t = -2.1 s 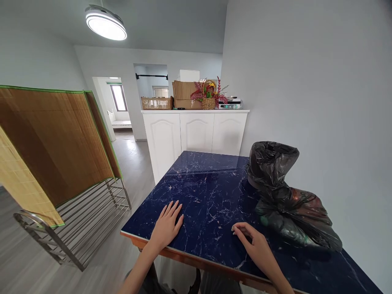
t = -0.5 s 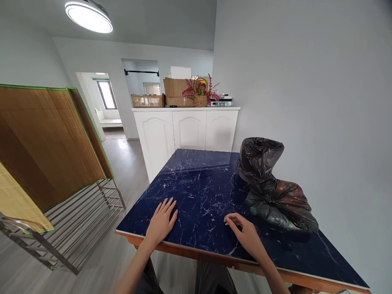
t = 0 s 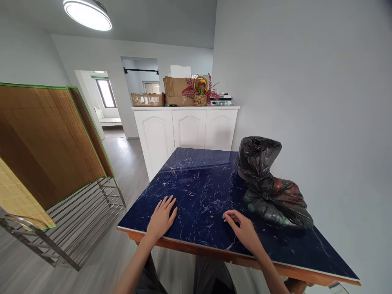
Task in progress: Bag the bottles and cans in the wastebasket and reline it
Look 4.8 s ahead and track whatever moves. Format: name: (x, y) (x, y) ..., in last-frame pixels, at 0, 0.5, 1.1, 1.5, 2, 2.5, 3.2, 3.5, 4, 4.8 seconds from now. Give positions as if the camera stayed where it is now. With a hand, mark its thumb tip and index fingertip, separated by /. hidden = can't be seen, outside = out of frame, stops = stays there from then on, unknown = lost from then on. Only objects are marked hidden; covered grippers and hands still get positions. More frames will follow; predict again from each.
loose black plastic bag: (277, 203) (277, 203) (276, 202) (258, 204) (230, 210) (228, 211) (222, 196) (222, 207) (231, 211) (233, 215)
left hand: (176, 209)/(177, 199) (177, 209)/(177, 199) (176, 208)/(177, 199) (176, 209)/(177, 199) (179, 208)/(181, 202) (213, 208)/(215, 204) (200, 184)/(200, 192) (182, 185)/(188, 192) (216, 215)/(219, 217) (212, 228)/(209, 220)
right hand: (226, 215)/(223, 218) (227, 215)/(224, 217) (248, 211)/(250, 204) (220, 217)/(219, 210) (234, 208)/(229, 202) (231, 206)/(234, 208) (224, 203)/(218, 198) (232, 202)/(229, 204) (238, 247)/(224, 234) (248, 225)/(242, 220)

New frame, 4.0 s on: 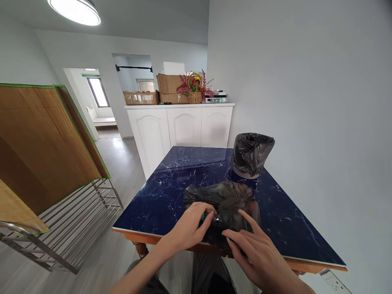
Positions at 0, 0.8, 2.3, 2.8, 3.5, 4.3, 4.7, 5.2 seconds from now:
loose black plastic bag: (223, 208) (226, 212) (220, 219) (220, 222) (220, 222) (216, 224) (217, 220) (223, 218)
clear bottle with teal cap: (217, 219) (215, 219) (153, 173) stops
clear bottle with teal cap: hidden hidden (208, 200) (207, 201) (211, 190) (139, 186) (141, 177) (144, 178)
left hand: (210, 213)/(213, 214) (207, 225)/(204, 217) (153, 161)/(151, 155) (152, 160)/(148, 154) (189, 199)/(187, 178) (149, 186)/(137, 184) (152, 180)/(139, 176) (198, 229)/(205, 222)
right hand: (231, 243)/(217, 231) (241, 221)/(235, 216) (218, 206)/(207, 195) (212, 201)/(203, 195) (211, 194)/(207, 181) (219, 212)/(203, 207) (222, 210)/(219, 203) (234, 204)/(221, 195)

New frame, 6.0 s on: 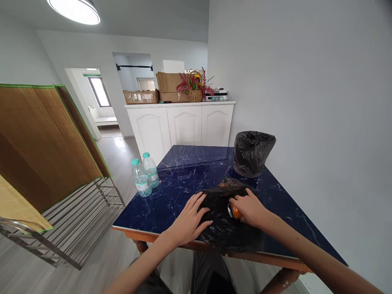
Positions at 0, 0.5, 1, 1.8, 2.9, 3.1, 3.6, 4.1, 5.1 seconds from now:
loose black plastic bag: (227, 224) (234, 237) (224, 226) (222, 215) (222, 216) (222, 216) (222, 216) (223, 215) (220, 231)
orange soda can: (235, 211) (203, 207) (133, 201) (137, 193) stops
orange soda can: (227, 190) (227, 190) (227, 190) (226, 192) (144, 213) (125, 210) (127, 206) stops
left hand: (210, 223)/(212, 212) (210, 222)/(198, 192) (144, 205)/(131, 197) (147, 193)/(132, 189) (156, 220)/(147, 211) (138, 212)/(126, 206) (137, 212)/(121, 207) (196, 193)/(198, 190) (175, 249)/(177, 234)
right hand: (243, 219)/(230, 203) (202, 222)/(197, 194) (229, 214)/(223, 217) (225, 197)/(224, 189) (228, 222)/(222, 196) (255, 210)/(250, 197) (263, 203)/(264, 197) (251, 208)/(252, 195) (276, 215)/(273, 202)

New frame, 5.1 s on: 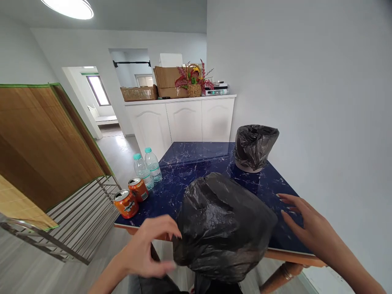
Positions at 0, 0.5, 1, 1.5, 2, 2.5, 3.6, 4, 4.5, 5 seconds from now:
loose black plastic bag: (222, 227) (220, 228) (205, 215) (201, 214) (216, 206) (231, 205) (217, 208) (219, 208) (227, 205) (221, 212)
left hand: (176, 246)/(178, 231) (200, 194)/(204, 186) (189, 198)/(191, 187) (178, 209)/(182, 196) (175, 213)/(178, 212) (194, 206)/(201, 193) (186, 212)/(180, 207) (206, 222)/(212, 206) (218, 225)/(225, 207) (204, 244)/(208, 218)
right hand: (279, 210)/(276, 196) (224, 206)/(224, 192) (210, 242)/(204, 218) (239, 243)/(212, 227) (247, 190)/(241, 188) (202, 209)/(195, 193) (184, 220)/(186, 197) (222, 200)/(226, 192) (217, 233)/(219, 208) (228, 237)/(221, 229)

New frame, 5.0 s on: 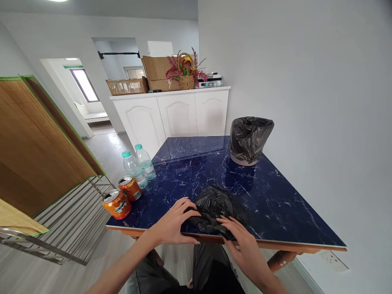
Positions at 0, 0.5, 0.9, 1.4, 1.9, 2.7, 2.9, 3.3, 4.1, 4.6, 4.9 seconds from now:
loose black plastic bag: (216, 211) (218, 211) (224, 208) (219, 207) (214, 208) (233, 199) (249, 187) (257, 185) stops
left hand: (199, 244)/(203, 216) (207, 200)/(203, 206) (223, 213)/(229, 198) (216, 212)/(218, 194) (208, 214)/(212, 196) (175, 197)/(177, 194) (175, 198)/(177, 195) (176, 198)/(178, 196) (178, 198)/(181, 198) stops
right hand: (224, 234)/(216, 226) (231, 221)/(230, 202) (219, 216)/(217, 201) (217, 216)/(216, 200) (222, 211)/(220, 199) (245, 190)/(247, 186) (262, 179)/(267, 177) (263, 188)/(267, 176) (241, 202)/(244, 203) (240, 202)/(250, 209) (240, 199)/(248, 206)

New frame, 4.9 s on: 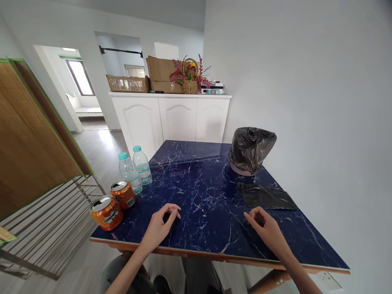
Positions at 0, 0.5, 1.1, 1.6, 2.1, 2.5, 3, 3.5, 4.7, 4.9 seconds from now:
wastebasket with black liner: (250, 151) (247, 152) (215, 166) (211, 179) stops
clear bottle with teal cap: (142, 166) (142, 166) (142, 166) (142, 166) (142, 166) (142, 166) (149, 171) (195, 132) hidden hidden
left hand: (178, 210)/(180, 211) (177, 211)/(179, 211) (177, 212)/(180, 212) (178, 214)/(180, 214) (176, 215)/(180, 216) (146, 163)/(145, 156) (154, 159)/(156, 155) (192, 110)/(190, 98) (196, 181)/(188, 151) (163, 172)/(158, 154)
right hand: (246, 214)/(253, 221) (253, 145)/(256, 136) (225, 160)/(228, 155) (238, 192)/(245, 190) (244, 213)/(244, 217) (236, 219)/(239, 229) (236, 219)/(239, 229) (237, 218)/(240, 229) (235, 220)/(237, 229) (235, 221)/(238, 230)

